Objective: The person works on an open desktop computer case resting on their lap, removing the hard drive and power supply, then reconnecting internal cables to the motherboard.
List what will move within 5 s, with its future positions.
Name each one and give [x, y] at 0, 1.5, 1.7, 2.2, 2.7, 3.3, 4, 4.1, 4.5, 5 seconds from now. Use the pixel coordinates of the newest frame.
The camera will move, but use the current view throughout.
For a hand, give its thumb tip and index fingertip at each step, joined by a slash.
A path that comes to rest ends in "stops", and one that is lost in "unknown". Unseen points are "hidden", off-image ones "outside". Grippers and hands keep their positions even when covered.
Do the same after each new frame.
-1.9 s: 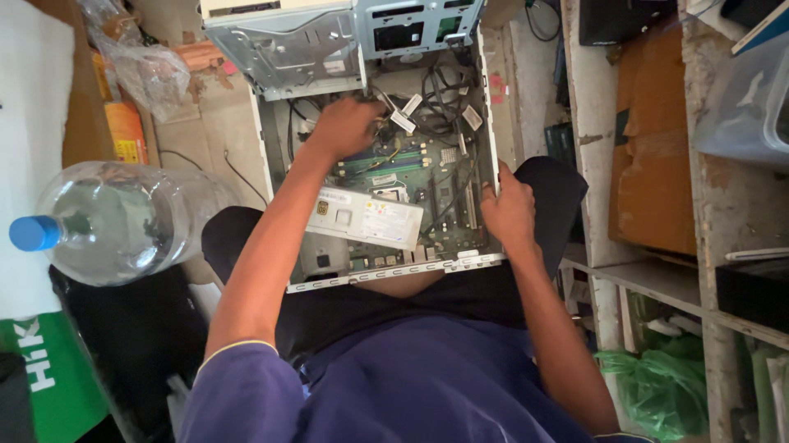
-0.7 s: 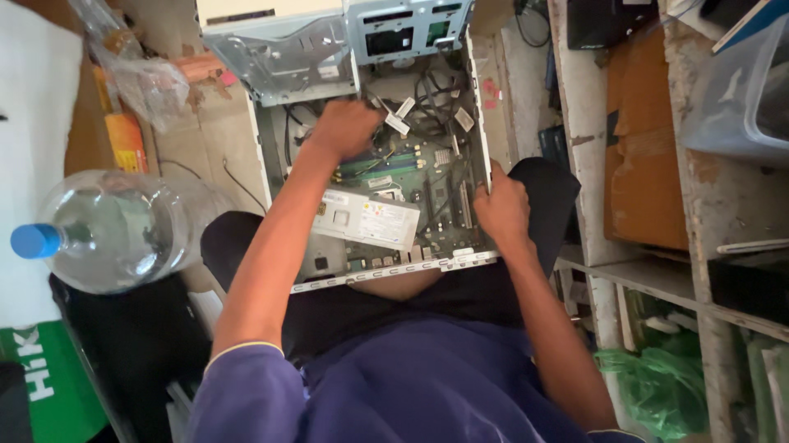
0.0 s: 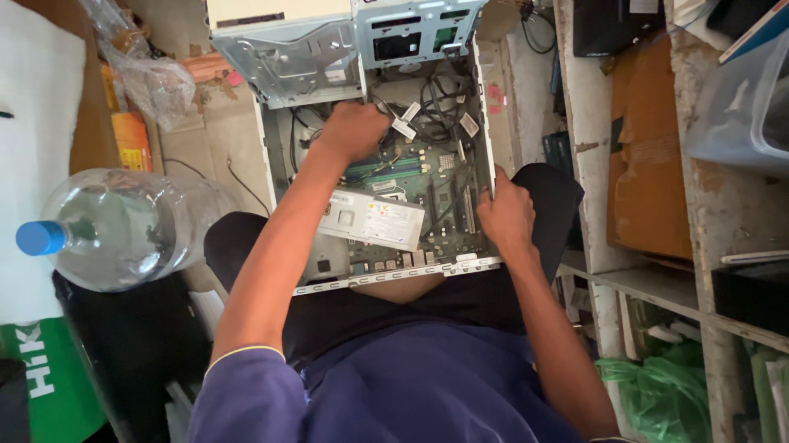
silver power supply with cables: [370, 220] [360, 213] [363, 235] [365, 252] [370, 258] [359, 264] [185, 355] [190, 356] [524, 158] hidden
left hand: [370, 139]/[377, 130] [324, 166]/[317, 162] [316, 166]/[309, 177] [280, 172]/[269, 212] [312, 201]/[294, 230] [306, 224]/[291, 250] outside outside/[68, 284] [757, 19]/[699, 9] [696, 44]/[738, 22]
right hand: [484, 191]/[488, 165] [486, 188]/[491, 170] [486, 187]/[491, 170] [484, 187]/[490, 170] [392, 208]/[384, 154] [493, 92]/[483, 120] [458, 249]/[453, 218] [459, 279]/[448, 257] outside/[570, 105] outside

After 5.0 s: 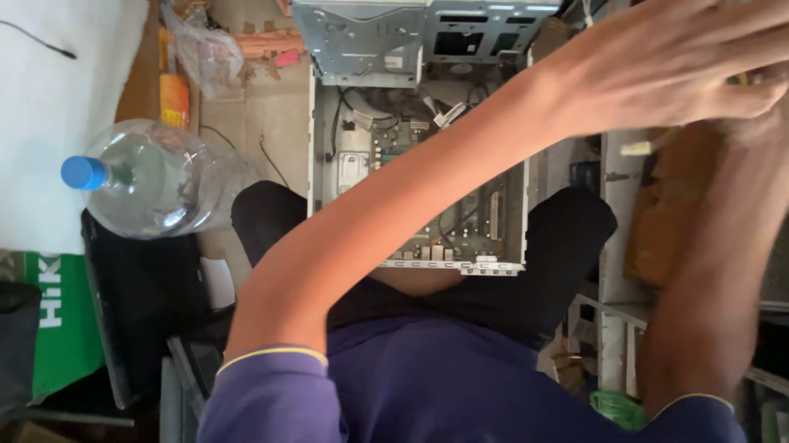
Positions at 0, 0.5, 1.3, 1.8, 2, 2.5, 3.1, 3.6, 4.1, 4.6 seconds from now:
open desktop computer case: [419, 129] [419, 129] [419, 129] [419, 129] [419, 129] [419, 129] [413, 145] [412, 145] [418, 145] [420, 146]
left hand: [755, 62]/outside [265, 204]/[245, 186] [233, 266]/[218, 252] [233, 267]/[215, 252] [232, 264]/[213, 249] [260, 208]/[242, 193] [317, 199]/[308, 156] [318, 199]/[308, 155] [352, 141]/[350, 127] [350, 129]/[355, 128]
right hand: [754, 27]/[722, 28] [589, 98]/[581, 93] [513, 140]/[501, 143] [512, 168]/[516, 170] [513, 174]/[520, 172] [547, 156]/[540, 152] [512, 185]/[523, 155] stops

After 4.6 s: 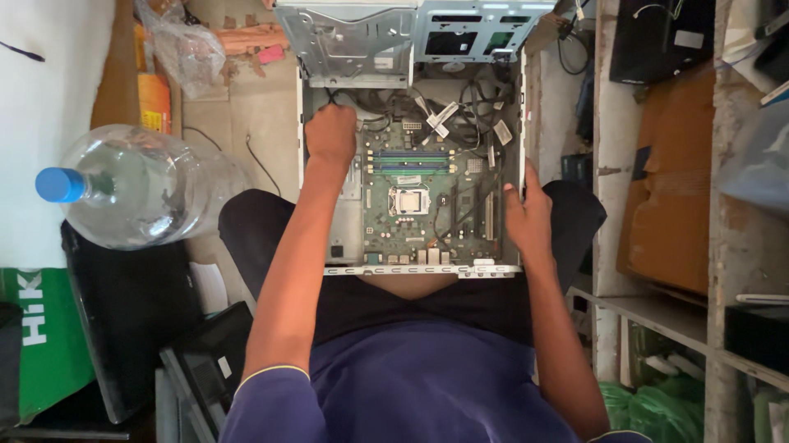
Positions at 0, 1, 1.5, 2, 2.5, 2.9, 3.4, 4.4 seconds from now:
black data cable with white tag: hidden hidden hidden hidden hidden [383, 170] [381, 199] [387, 233]
left hand: [338, 129]/[343, 127] [336, 128]/[343, 129] [337, 134]/[347, 130] [364, 142]/[375, 130] [421, 121]/[437, 102] [400, 143]/[419, 126] [372, 181]/[381, 170] [385, 241]/[390, 214]
right hand: [509, 186]/[520, 155] [509, 186]/[521, 155] [509, 186]/[521, 155] [511, 185]/[522, 153] [511, 182]/[523, 152] [511, 183]/[524, 151] [512, 184]/[524, 152] [418, 248]/[426, 212]

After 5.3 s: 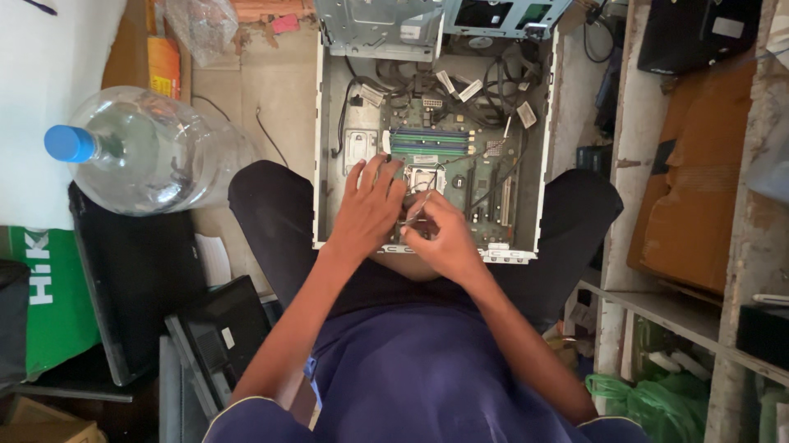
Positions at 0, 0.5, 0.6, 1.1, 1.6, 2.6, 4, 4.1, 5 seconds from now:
black data cable with white tag: [403, 207] [397, 198] [399, 193] [396, 193] [372, 187] [470, 142] [310, 103] [308, 113] [325, 151]
thin cable with white connector: [417, 221] [434, 202] [453, 199] [523, 181] [527, 191] [360, 232] [478, 208] [474, 198] hidden
left hand: [395, 200]/[398, 185] [385, 202]/[391, 181] [387, 201]/[394, 182] [383, 208]/[405, 173] [375, 194]/[385, 168] [472, 164]/[482, 138] [324, 93]/[329, 89] [321, 108]/[324, 101] [329, 156]/[330, 146]
right hand: [401, 229]/[408, 218] [438, 202]/[433, 204] [458, 195]/[453, 201] [529, 192]/[517, 202] [546, 194]/[535, 199] [389, 257]/[382, 249] [461, 197]/[457, 189] [457, 188]/[458, 180] [434, 92]/[430, 87]

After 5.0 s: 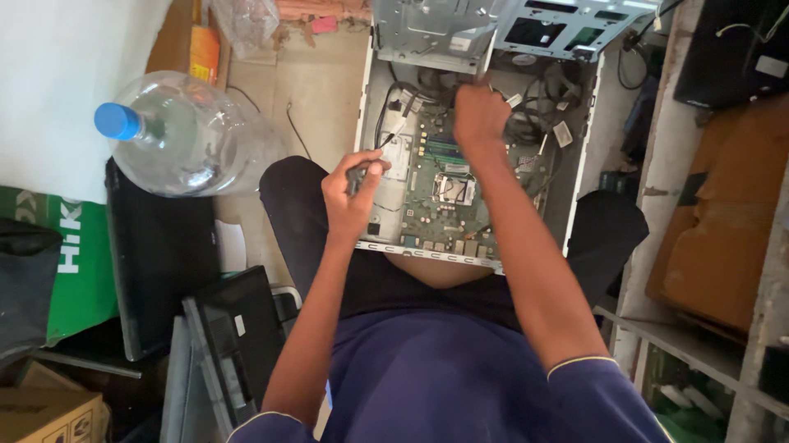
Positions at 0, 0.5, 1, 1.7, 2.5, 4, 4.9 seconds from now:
black data cable with white tag: [372, 160] [375, 161] [373, 156] [381, 157] [386, 162] [394, 170] [413, 155]
left hand: [377, 166]/[378, 155] [382, 170]/[380, 154] [379, 163]/[368, 160] [387, 162]/[377, 166] [390, 169]/[381, 172] [396, 183]/[389, 181] [443, 203]/[414, 197]
right hand: [474, 110]/[471, 105] [474, 97]/[478, 94] [476, 102]/[481, 99] [475, 213]/[477, 206] [510, 152]/[523, 131] [525, 154]/[520, 146] [576, 131]/[587, 104]

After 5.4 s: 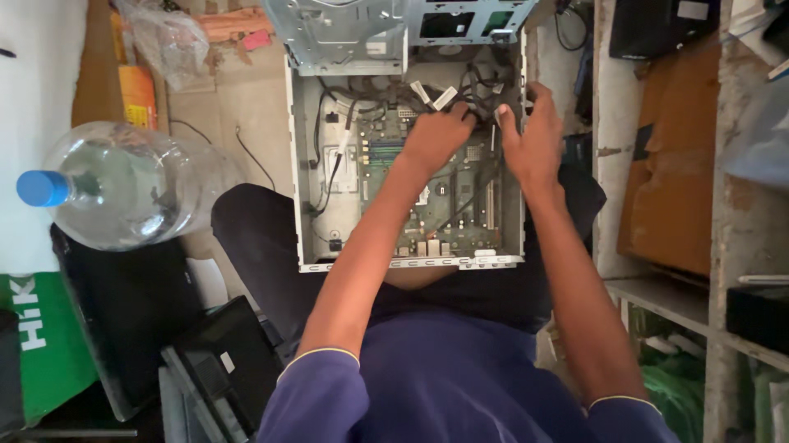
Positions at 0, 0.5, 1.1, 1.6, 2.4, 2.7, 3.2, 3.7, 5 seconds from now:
left hand: [455, 130]/[461, 122] [457, 126]/[464, 118] [461, 138]/[477, 116] [443, 134]/[465, 113] [444, 129]/[448, 122] [453, 143]/[452, 136] [457, 119]/[462, 113] [460, 127]/[453, 132] [476, 129]/[470, 113]

